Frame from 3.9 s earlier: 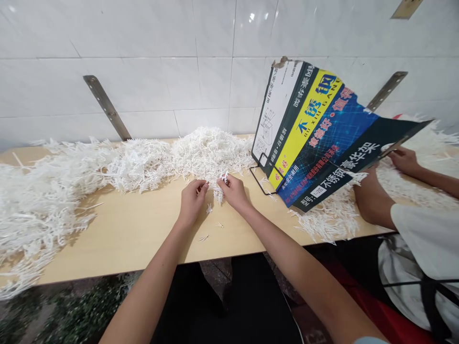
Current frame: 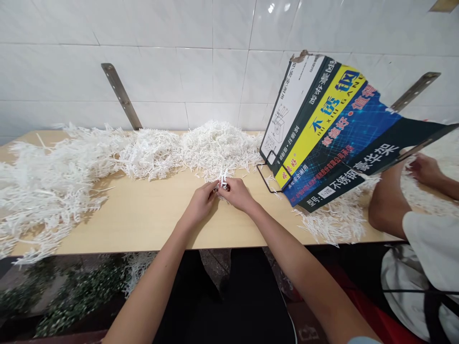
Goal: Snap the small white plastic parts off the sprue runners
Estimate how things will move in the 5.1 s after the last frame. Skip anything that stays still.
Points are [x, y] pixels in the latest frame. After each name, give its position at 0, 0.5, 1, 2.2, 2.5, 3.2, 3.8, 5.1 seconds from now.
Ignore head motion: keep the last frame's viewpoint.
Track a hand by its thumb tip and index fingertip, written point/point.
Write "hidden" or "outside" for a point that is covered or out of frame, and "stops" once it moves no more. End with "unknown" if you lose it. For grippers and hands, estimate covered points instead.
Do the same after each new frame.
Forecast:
small white plastic sprue runner: [224, 182] [223, 182] [226, 192] [232, 177] [230, 175] [227, 181] [228, 188] [226, 178]
left hand: [217, 192]/[225, 184] [211, 191]/[215, 196] [219, 193]/[215, 204] [205, 175]/[204, 168] [225, 184]/[225, 176] [229, 185]/[228, 173] [224, 180]/[224, 189] [215, 181]/[216, 183]
right hand: [220, 188]/[223, 192] [219, 188]/[219, 190] [217, 195]/[224, 199] [222, 175]/[226, 182] [222, 177]/[224, 180] [225, 176]/[226, 180] [224, 176]/[225, 183] [214, 184]/[223, 191]

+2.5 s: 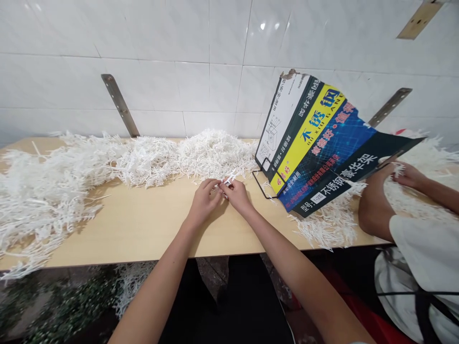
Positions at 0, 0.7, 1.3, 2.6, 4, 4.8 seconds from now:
small white plastic sprue runner: [227, 182] [224, 187] [225, 194] [223, 184] [225, 188] [243, 179]
left hand: [221, 190]/[222, 182] [226, 192]/[224, 180] [220, 187]/[221, 195] [212, 187]/[212, 190] [214, 186]/[217, 184] [216, 193]/[215, 201]
right hand: [219, 183]/[220, 186] [222, 182]/[223, 186] [221, 183]/[222, 189] [211, 190]/[219, 197] [215, 188]/[217, 188] [234, 178]/[232, 183]

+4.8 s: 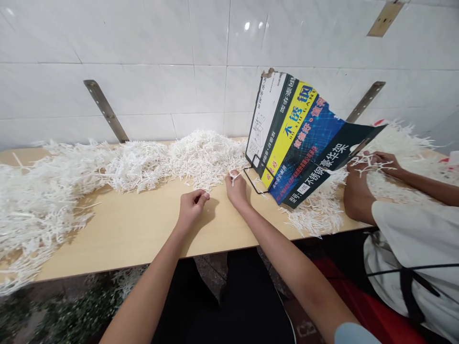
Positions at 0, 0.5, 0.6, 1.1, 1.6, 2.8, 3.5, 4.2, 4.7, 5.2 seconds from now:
small white plastic sprue runner: [235, 177] [224, 182] [221, 183] [219, 185] [219, 186] [227, 184] [230, 178] [222, 270] [223, 259] hidden
left hand: [208, 192]/[208, 200] [203, 185]/[205, 183] [211, 187]/[213, 189] [213, 189]/[215, 191] [213, 191]/[212, 198] [211, 191]/[214, 200] [199, 184]/[196, 173] [201, 193]/[205, 188] [195, 185]/[198, 179] [195, 190]/[198, 182]
right hand: [225, 176]/[224, 182] [212, 181]/[214, 182] [210, 183]/[212, 182] [209, 184]/[212, 190] [208, 186]/[212, 192] [219, 180]/[224, 184] [222, 176]/[223, 180] [216, 278]/[215, 285] [217, 264]/[217, 262] [212, 272]/[208, 276]

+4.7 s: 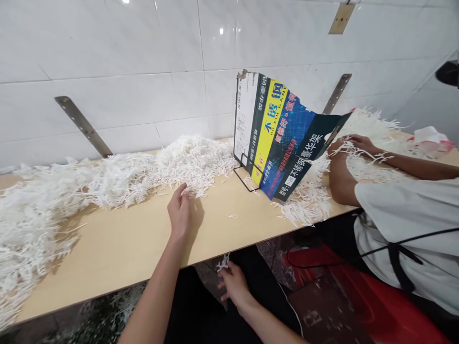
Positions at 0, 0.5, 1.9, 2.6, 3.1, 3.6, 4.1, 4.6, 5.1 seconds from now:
large branched white plastic sprue runner: hidden hidden hidden [221, 238] [219, 249] [211, 244] [211, 245] [206, 245] [207, 246]
right hand: [218, 269]/[218, 267] [214, 278]/[209, 283] [211, 274]/[208, 283] [249, 270]/[241, 258] [220, 284]/[220, 282] outside/[199, 315] [203, 206]/[210, 208] [209, 202]/[214, 211] [216, 180]/[219, 194]

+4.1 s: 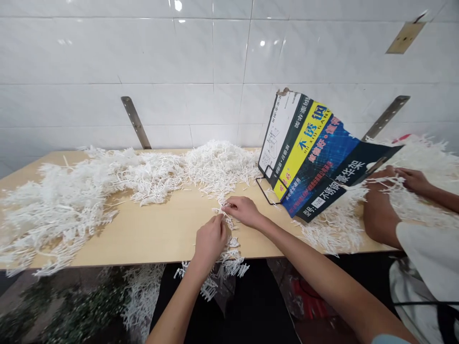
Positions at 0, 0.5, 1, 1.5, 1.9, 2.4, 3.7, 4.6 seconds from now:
left hand: [221, 223]/[224, 219] [233, 206]/[230, 211] [229, 210]/[222, 219] [226, 206]/[224, 198] [224, 210]/[227, 203] [226, 208]/[227, 202] [217, 197]/[221, 200] [217, 200]/[217, 195]
right hand: [223, 208]/[229, 211] [229, 206]/[232, 215] [239, 187]/[240, 200] [228, 200]/[226, 194] [233, 196]/[234, 206] [228, 199]/[226, 200] [239, 224]/[240, 205] [220, 207]/[225, 212]

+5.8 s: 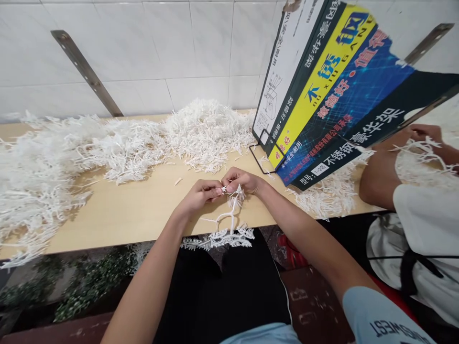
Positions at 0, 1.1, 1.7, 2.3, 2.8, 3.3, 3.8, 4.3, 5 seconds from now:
large branched white plastic sprue runner: [227, 223] [224, 216] [227, 213] [230, 210] [235, 208] [228, 207] [219, 203] [221, 206] [227, 204]
left hand: [223, 191]/[216, 200] [211, 175]/[210, 188] [201, 164]/[207, 165] [204, 162]/[211, 161] [226, 179]/[225, 160] [229, 168]/[227, 173] [220, 160]/[216, 160] [223, 167]/[222, 163] [230, 165]/[224, 182]
right hand: [229, 189]/[238, 189] [208, 175]/[214, 184] [214, 165]/[222, 173] [229, 157]/[233, 166] [240, 151]/[245, 163] [223, 157]/[226, 164] [217, 165]/[217, 159] [226, 158]/[229, 169] [224, 157]/[222, 163]

